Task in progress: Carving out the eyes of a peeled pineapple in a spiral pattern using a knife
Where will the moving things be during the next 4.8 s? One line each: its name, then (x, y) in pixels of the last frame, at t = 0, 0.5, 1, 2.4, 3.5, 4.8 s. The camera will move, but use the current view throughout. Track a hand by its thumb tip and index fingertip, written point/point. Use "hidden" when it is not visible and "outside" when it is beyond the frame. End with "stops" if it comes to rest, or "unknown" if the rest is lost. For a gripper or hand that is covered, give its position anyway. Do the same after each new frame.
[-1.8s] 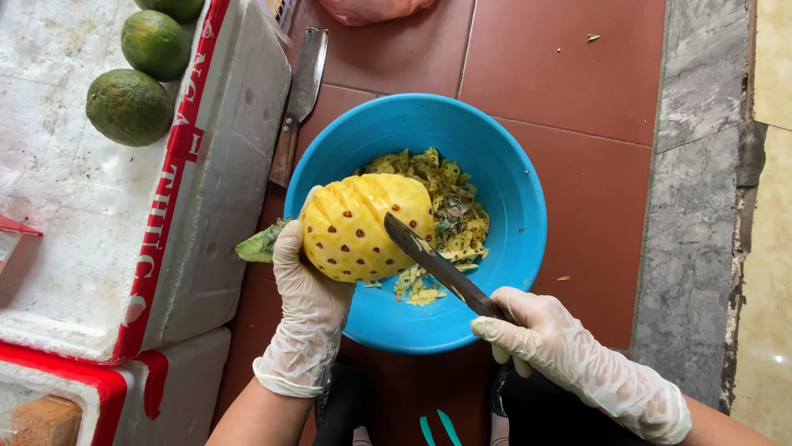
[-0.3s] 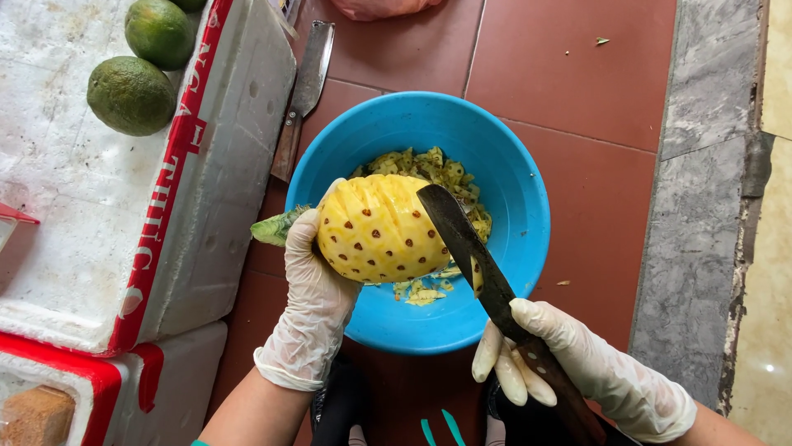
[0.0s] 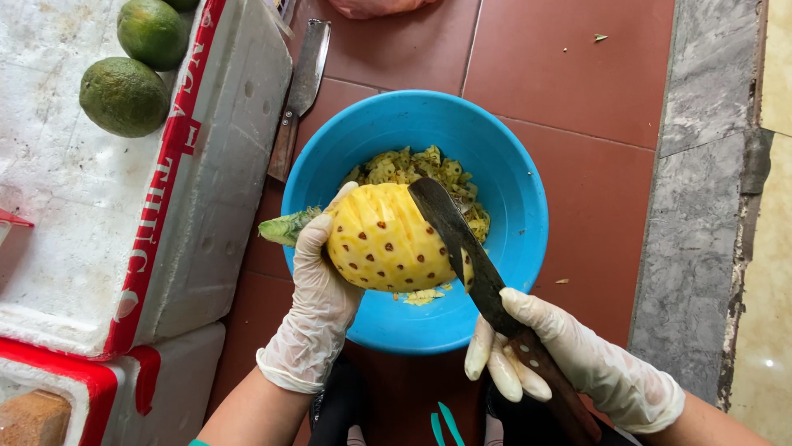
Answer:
peeled pineapple with green stem: (387, 237) (380, 232) (381, 231) (386, 226) (389, 230) (395, 223)
narrow dark knife with wooden handle: (500, 307) (506, 304) (495, 309) (525, 299) stops
left hand: (325, 221)/(348, 189) (324, 214)/(345, 204) (323, 217)/(350, 206) (328, 206)/(360, 195) (338, 204)/(368, 190) (340, 206)/(360, 196)
right hand: (505, 288)/(471, 371) (509, 328)/(501, 338) (490, 323)/(506, 339) (519, 308)/(510, 330) (540, 294)/(506, 371) (516, 305)/(504, 336)

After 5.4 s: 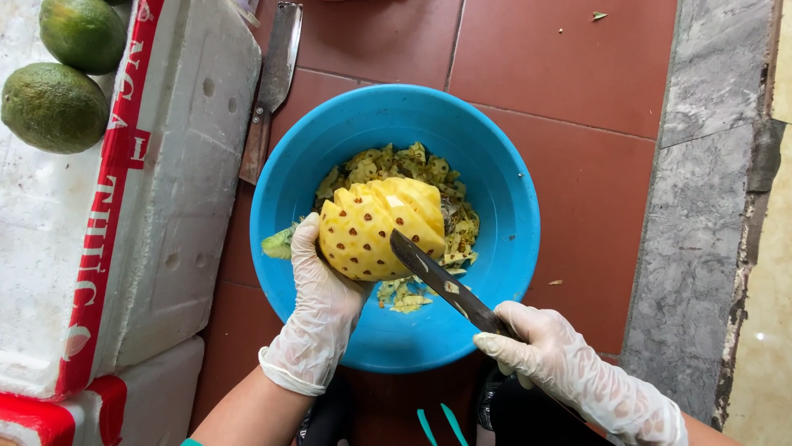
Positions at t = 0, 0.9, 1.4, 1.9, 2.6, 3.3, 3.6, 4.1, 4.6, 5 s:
peeled pineapple with green stem: (377, 229) (387, 230) (391, 231) (407, 237) (402, 225) (412, 223) (423, 230) (413, 226) (416, 229) (433, 238)
narrow dark knife with wooden handle: (488, 321) (505, 317) (501, 314) (494, 291) (479, 316) (467, 307) (468, 303) (494, 310) (490, 305) (493, 300)
left hand: (312, 219)/(338, 207) (323, 217)/(346, 205) (326, 215)/(351, 203) (354, 221)/(370, 197) (339, 217)/(348, 193) (354, 224)/(357, 181) (371, 227)/(373, 186) (352, 215)/(360, 190) (355, 220)/(362, 190) (374, 226)/(386, 192)
right hand: (478, 336)/(497, 346) (512, 307)/(479, 374) (509, 304)/(480, 378) (496, 268)/(468, 347) (473, 331)/(483, 345) (461, 323)/(460, 338) (466, 322)/(457, 329) (502, 305)/(463, 366) (502, 304)/(460, 367) (504, 290)/(460, 357)

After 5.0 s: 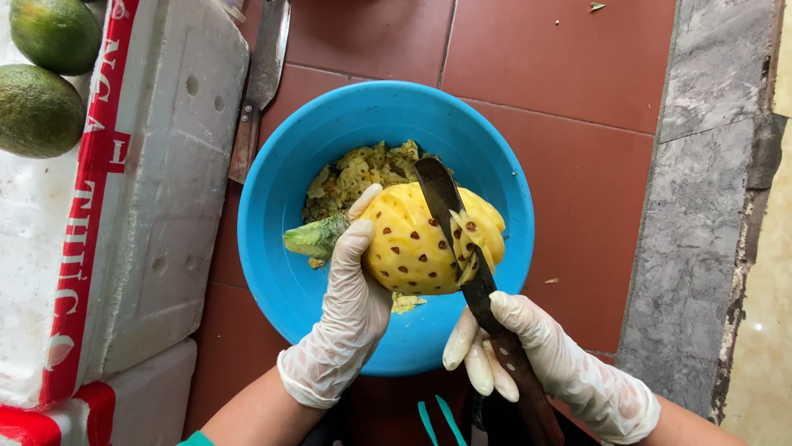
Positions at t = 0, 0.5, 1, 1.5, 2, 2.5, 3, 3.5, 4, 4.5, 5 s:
peeled pineapple with green stem: (422, 238) (401, 234) (387, 224) (386, 223) (407, 221) (401, 217) (407, 224) (418, 235) (418, 235) (378, 222) (382, 222)
narrow dark knife with wooden handle: (484, 301) (524, 288) (485, 320) (483, 317) (473, 292) (508, 312) (505, 313) (504, 312) (494, 299) (506, 310) (506, 306)
left hand: (360, 227)/(375, 191) (345, 224)/(351, 200) (319, 208)/(347, 206) (321, 209)/(351, 204) (335, 211)/(349, 201) (333, 200)/(360, 196) (340, 204)/(374, 197) (352, 216)/(374, 209) (363, 223)/(368, 199) (319, 205)/(348, 205) (322, 204)/(363, 203)
right hand: (494, 292)/(450, 360) (531, 286)/(486, 338) (480, 338)/(492, 345) (480, 333)/(493, 342) (469, 307)/(467, 322) (511, 306)/(476, 366) (506, 307)/(477, 370) (506, 306)/(477, 372) (494, 282)/(464, 350) (501, 326)/(508, 337) (501, 324)/(512, 332)

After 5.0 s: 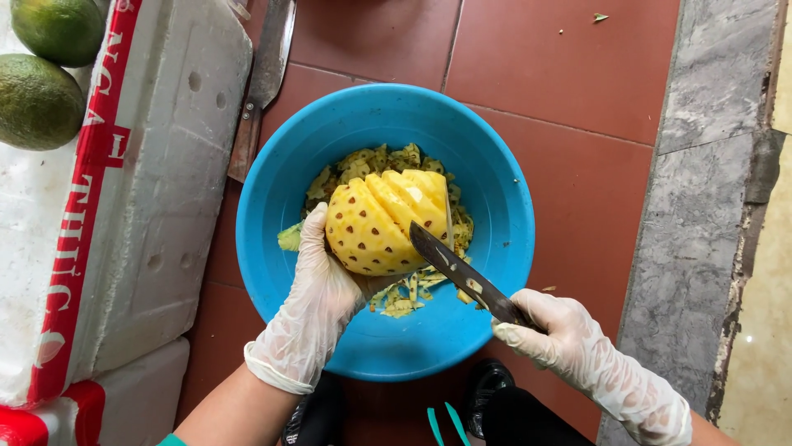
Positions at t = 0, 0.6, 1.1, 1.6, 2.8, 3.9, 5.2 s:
peeled pineapple with green stem: (384, 222) (408, 232) (395, 225) (400, 233) (391, 227) (402, 228) (418, 229)
narrow dark knife with wooden handle: (505, 310) (488, 284) (529, 308) (528, 313) (498, 351) (480, 320) (462, 299)
left hand: (324, 202)/(365, 202) (351, 205)/(380, 213) (333, 199)/(370, 208) (340, 201)/(379, 207) (324, 209)/(369, 212) (337, 228)/(344, 198) (377, 243)/(363, 193)
right hand: (500, 328)/(511, 337) (481, 301)/(490, 306) (534, 305)/(500, 358) (533, 317)/(503, 355) (504, 367)/(491, 372) (471, 339)/(479, 343) (452, 310)/(446, 329)

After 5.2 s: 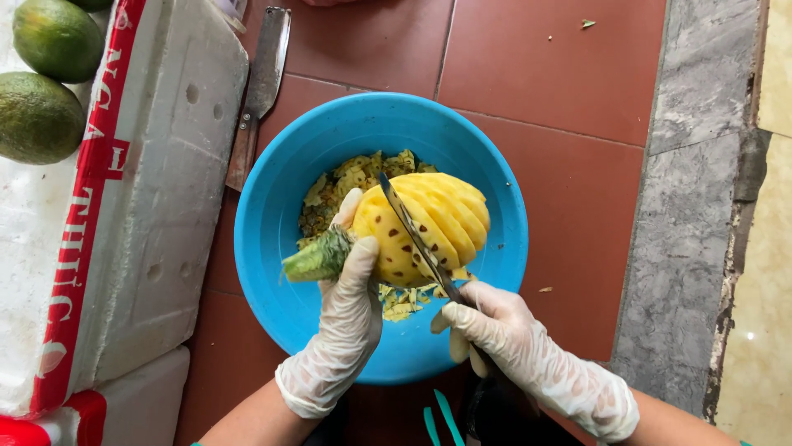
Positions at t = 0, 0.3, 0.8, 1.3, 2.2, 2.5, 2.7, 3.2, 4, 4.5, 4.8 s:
peeled pineapple with green stem: (410, 229) (414, 228) (408, 227) (414, 231) (419, 239) (424, 249) (405, 237) (399, 232) (414, 234) (411, 230) (403, 232)
narrow dark knife with wooden handle: (455, 297) (463, 312) (485, 317) (487, 317) (478, 298) (524, 287) (495, 321) (475, 323) (477, 322) (469, 312) (495, 317)
left hand: (369, 243)/(355, 196) (360, 226)/(357, 195) (346, 222)/(351, 196) (352, 225)/(359, 198) (375, 236)/(369, 199) (392, 250)/(380, 212) (378, 242)/(359, 203) (374, 239)/(354, 199) (397, 254)/(372, 201) (410, 256)/(373, 207) (389, 240)/(363, 197)
right hand: (446, 308)/(441, 328) (465, 335)/(450, 346) (494, 309)/(452, 368) (496, 308)/(455, 368) (481, 274)/(445, 348) (538, 274)/(478, 332) (492, 332)/(474, 359) (472, 339)/(471, 354) (474, 336)/(464, 348) (465, 321)/(453, 347) (496, 309)/(461, 369)

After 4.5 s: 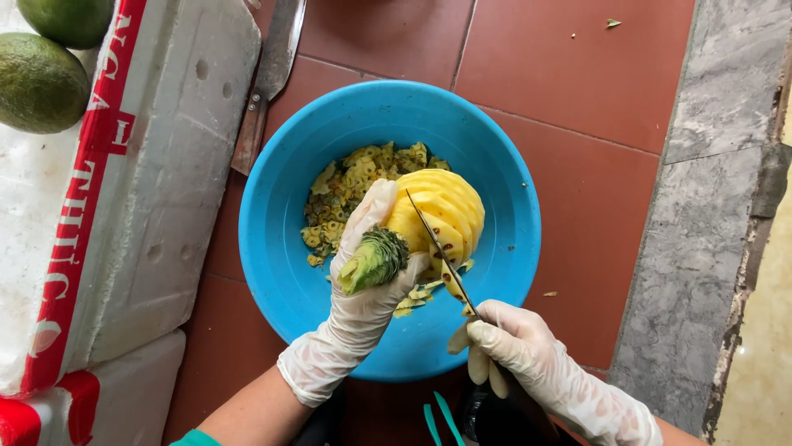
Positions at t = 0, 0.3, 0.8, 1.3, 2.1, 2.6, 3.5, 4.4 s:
peeled pineapple with green stem: (423, 225) (413, 227) (419, 232) (439, 248) (406, 235) (387, 233) (339, 225) (355, 235)
narrow dark knife with wooden handle: (474, 312) (502, 320) (496, 323) (496, 313) (498, 304) (501, 301) (555, 303) (590, 351)
left hand: (420, 253)/(386, 200) (399, 235)/(373, 189) (399, 236)/(377, 190) (422, 254)/(402, 199) (405, 245)/(375, 197) (378, 235)/(351, 198) (318, 215)/(294, 195) (331, 224)/(312, 204)
right hand: (469, 322)/(455, 347) (504, 312)/(462, 370) (506, 311)/(467, 379) (507, 301)/(466, 371) (502, 283)/(456, 345) (497, 278)/(467, 336) (570, 327)/(547, 296) (596, 342)/(570, 335)

